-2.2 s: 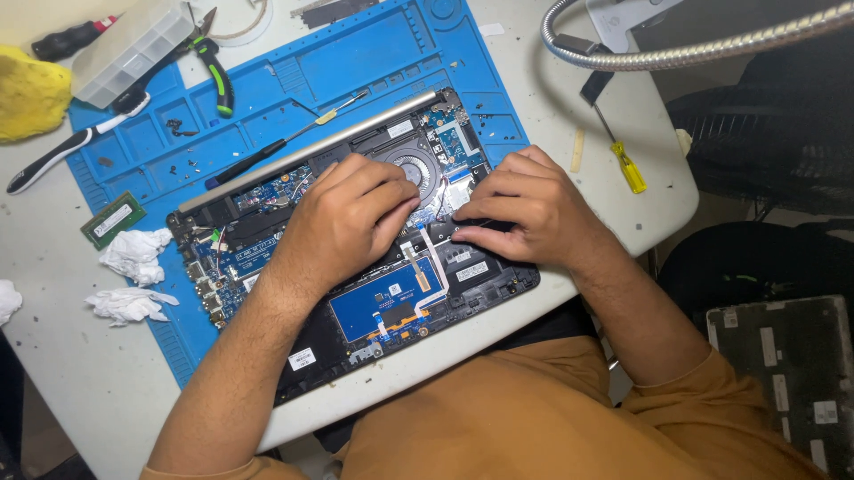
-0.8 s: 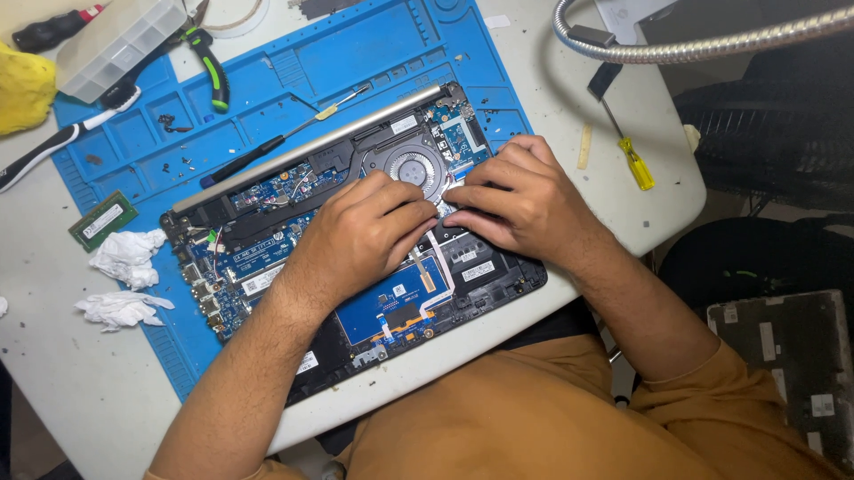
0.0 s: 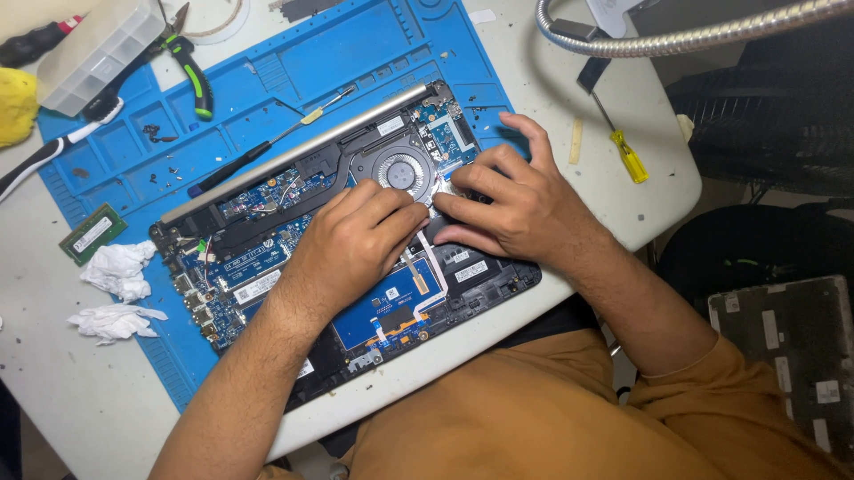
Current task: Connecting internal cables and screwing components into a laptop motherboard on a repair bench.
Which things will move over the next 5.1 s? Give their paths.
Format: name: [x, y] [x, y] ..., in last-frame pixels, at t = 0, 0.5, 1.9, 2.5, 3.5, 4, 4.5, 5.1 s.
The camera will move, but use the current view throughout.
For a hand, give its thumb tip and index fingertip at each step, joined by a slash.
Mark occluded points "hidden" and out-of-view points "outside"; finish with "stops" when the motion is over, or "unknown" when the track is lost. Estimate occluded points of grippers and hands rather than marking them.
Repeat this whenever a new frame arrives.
thin fan cable with small connector: [432, 201] [432, 200] [429, 203] [427, 201] [417, 209] [414, 209] [424, 203] [424, 202]
left hand: [420, 220]/[422, 215] [410, 206]/[417, 210] [410, 204]/[403, 195] [396, 210]/[410, 203] [392, 216]/[409, 202] [398, 206]/[392, 195] [409, 209]/[405, 201] [407, 211]/[411, 204]
right hand: [431, 231]/[439, 202] [431, 246]/[441, 199] [450, 201]/[439, 196] [450, 200]/[441, 188] [445, 207]/[427, 198] [441, 209]/[425, 194] [461, 205]/[442, 193] [452, 207]/[433, 194]

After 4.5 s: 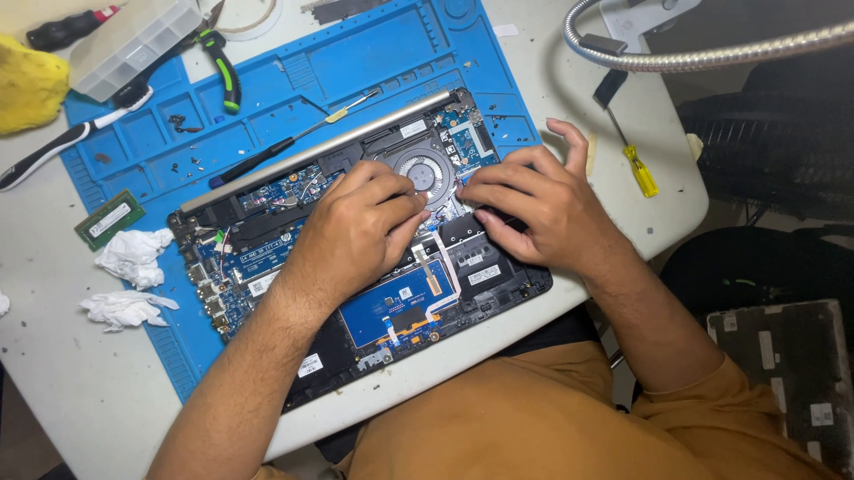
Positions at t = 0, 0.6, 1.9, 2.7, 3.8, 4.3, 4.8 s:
left hand: [428, 209]/[425, 201] [426, 211]/[431, 205] [424, 209]/[436, 184] [432, 221]/[430, 219] [445, 217]/[437, 210] [433, 217]/[430, 203] [429, 213]/[425, 208]
right hand: [479, 209]/[461, 195] [470, 210]/[453, 196] [464, 215]/[453, 188] [472, 203]/[454, 192] [470, 206]/[457, 193] [441, 231]/[455, 207] [440, 221]/[448, 218]

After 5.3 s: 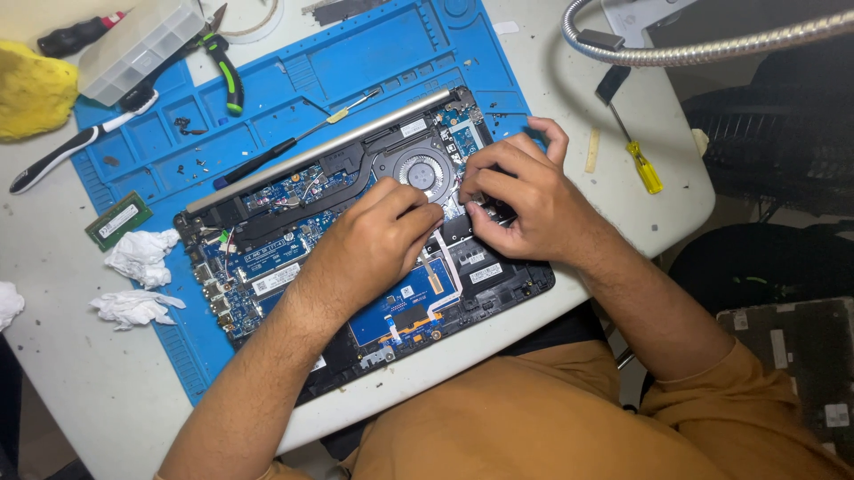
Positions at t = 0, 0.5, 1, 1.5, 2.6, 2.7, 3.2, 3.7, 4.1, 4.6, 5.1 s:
left hand: [434, 221]/[439, 217] [438, 212]/[441, 205] [436, 211]/[439, 208] [439, 214]/[435, 212] [444, 212]/[438, 207] [444, 212]/[438, 206] [436, 218]/[438, 215] [435, 219]/[438, 216] [422, 203]/[431, 200] [445, 202]/[445, 209] [443, 207]/[447, 212]
right hand: [465, 205]/[469, 203] [470, 206]/[473, 198] [470, 208]/[475, 200] [457, 212]/[465, 203] [454, 215]/[459, 215] [451, 216]/[458, 215] [453, 218]/[458, 213] [451, 219]/[457, 216] [451, 217]/[459, 219] stops

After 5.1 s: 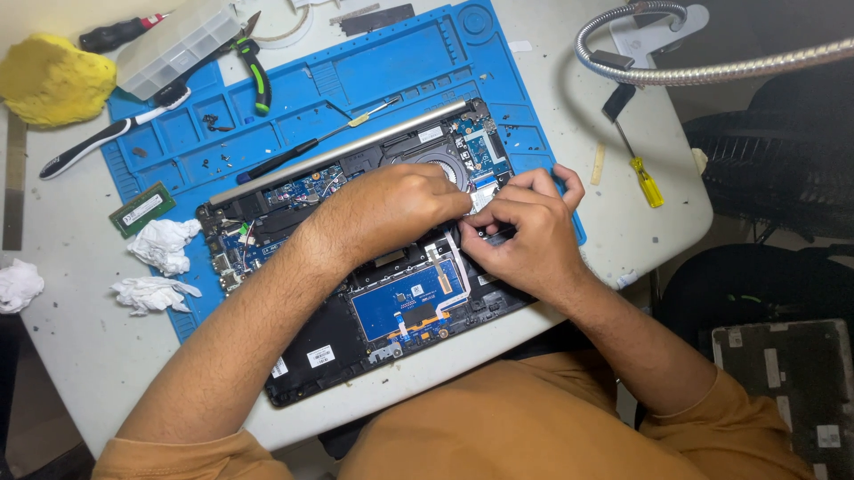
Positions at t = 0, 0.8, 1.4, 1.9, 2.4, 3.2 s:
thin fan cable with small connector: [464, 217] hidden hidden hidden hidden [437, 233]
left hand: [453, 211]/[457, 216] [453, 214]/[462, 217] [457, 214]/[466, 215] [458, 219]/[458, 219] [469, 217]/[468, 217] [384, 323]/[374, 312]
right hand: [464, 224]/[471, 225] [464, 225]/[471, 226] [464, 219]/[473, 226] [467, 223]/[476, 228] [468, 223]/[483, 230] [465, 204]/[458, 211]

